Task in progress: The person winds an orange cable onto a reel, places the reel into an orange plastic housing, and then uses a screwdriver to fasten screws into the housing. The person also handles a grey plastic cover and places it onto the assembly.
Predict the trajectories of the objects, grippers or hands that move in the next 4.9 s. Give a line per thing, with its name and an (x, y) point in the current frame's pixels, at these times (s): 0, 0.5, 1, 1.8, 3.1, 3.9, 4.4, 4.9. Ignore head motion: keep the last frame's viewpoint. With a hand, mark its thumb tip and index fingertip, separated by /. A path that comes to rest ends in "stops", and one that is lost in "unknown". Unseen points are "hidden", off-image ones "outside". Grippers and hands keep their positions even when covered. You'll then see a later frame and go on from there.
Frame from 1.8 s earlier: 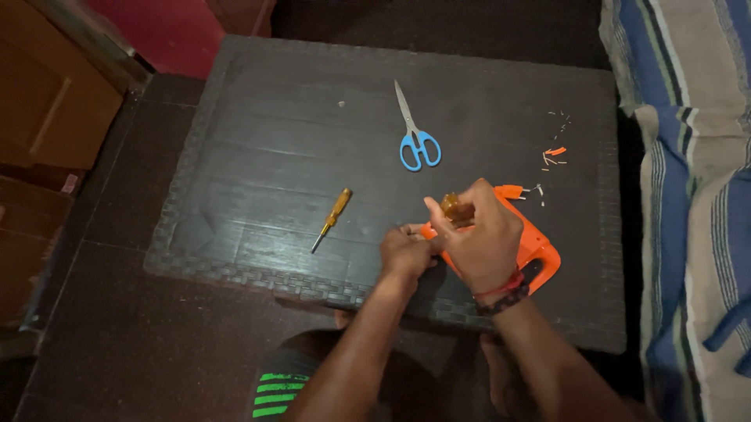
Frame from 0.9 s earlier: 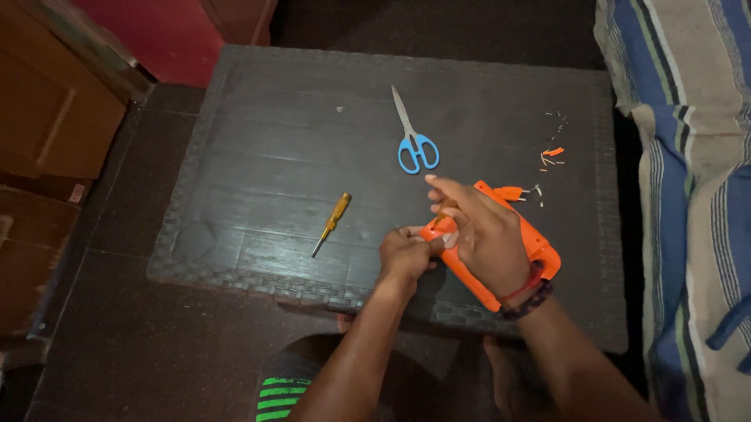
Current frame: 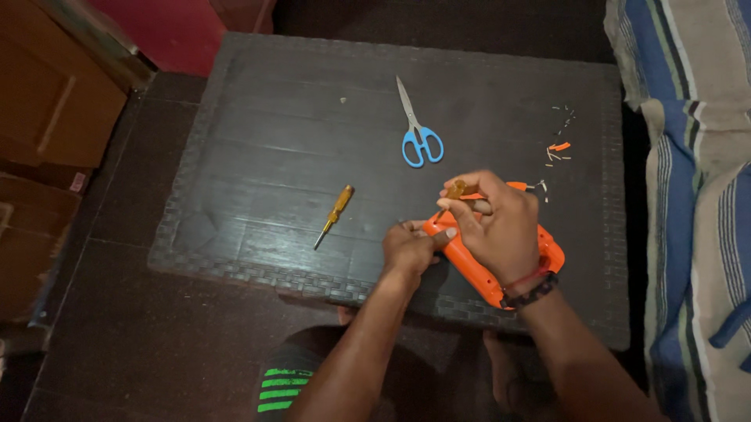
orange plastic reel housing: (490, 249) (488, 248) (488, 251) (489, 251) (497, 268) (501, 263) (496, 265) (494, 260)
long yellow-handled screwdriver: (452, 196) (453, 204) (454, 203) (455, 200) (574, 207) (554, 211) (542, 210) (532, 199)
left hand: (453, 229)/(436, 225) (454, 230)/(436, 228) (453, 231)/(437, 229) (455, 231)/(439, 228) (443, 234)/(422, 263) (478, 237)/(460, 219) (472, 237)/(453, 221) (468, 236)/(450, 224)
right hand: (446, 199)/(453, 190) (443, 204)/(449, 177) (471, 198)/(445, 167) (446, 200)/(456, 184) (629, 176)/(608, 190) (602, 196)/(583, 199) (586, 191)/(568, 197) (575, 189)/(555, 199)

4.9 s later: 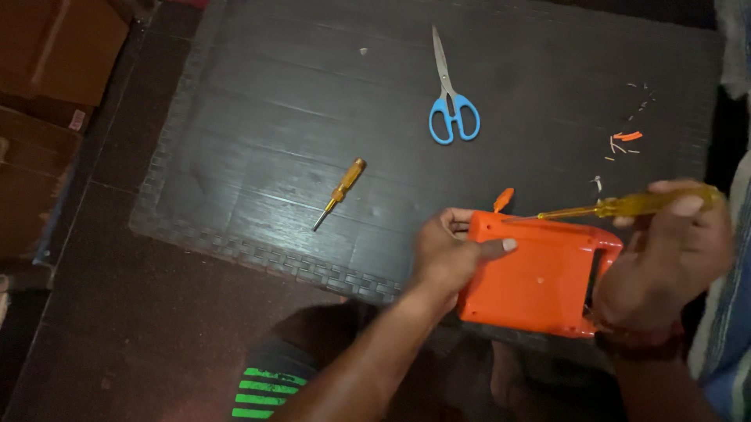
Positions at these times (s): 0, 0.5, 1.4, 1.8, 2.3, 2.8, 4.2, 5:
long yellow-handled screwdriver: (610, 207) (588, 225) (557, 221) (526, 214) (540, 200) (538, 226) (544, 203) (556, 212)
left hand: (510, 241)/(487, 221) (513, 243)/(490, 222) (519, 236)/(498, 216) (508, 236)/(501, 218) (508, 233)/(497, 219) (512, 235)/(505, 222) (501, 233)/(493, 218) (511, 234)/(500, 218)
right hand: (686, 205)/(644, 212) (641, 223)/(614, 220) (551, 215)/(572, 203) (545, 209)/(532, 162) (512, 194)/(553, 185) (557, 222)/(533, 171) (523, 201)/(561, 192) (529, 208)/(553, 189)

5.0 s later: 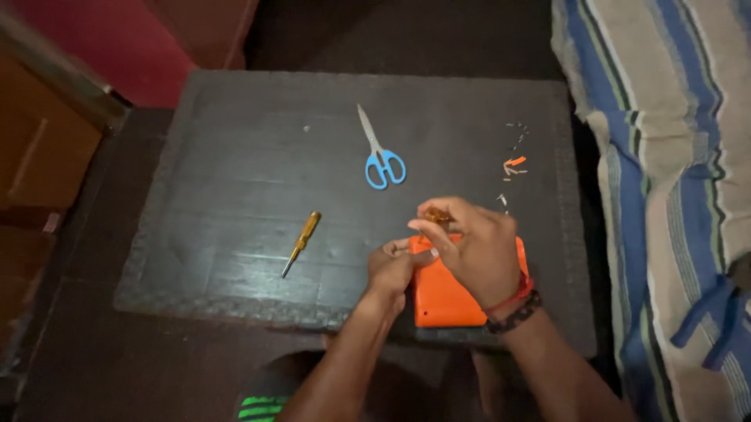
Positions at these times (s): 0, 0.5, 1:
right hand: (414, 220)/(426, 205) (426, 221)/(410, 176) (416, 217)/(420, 199)

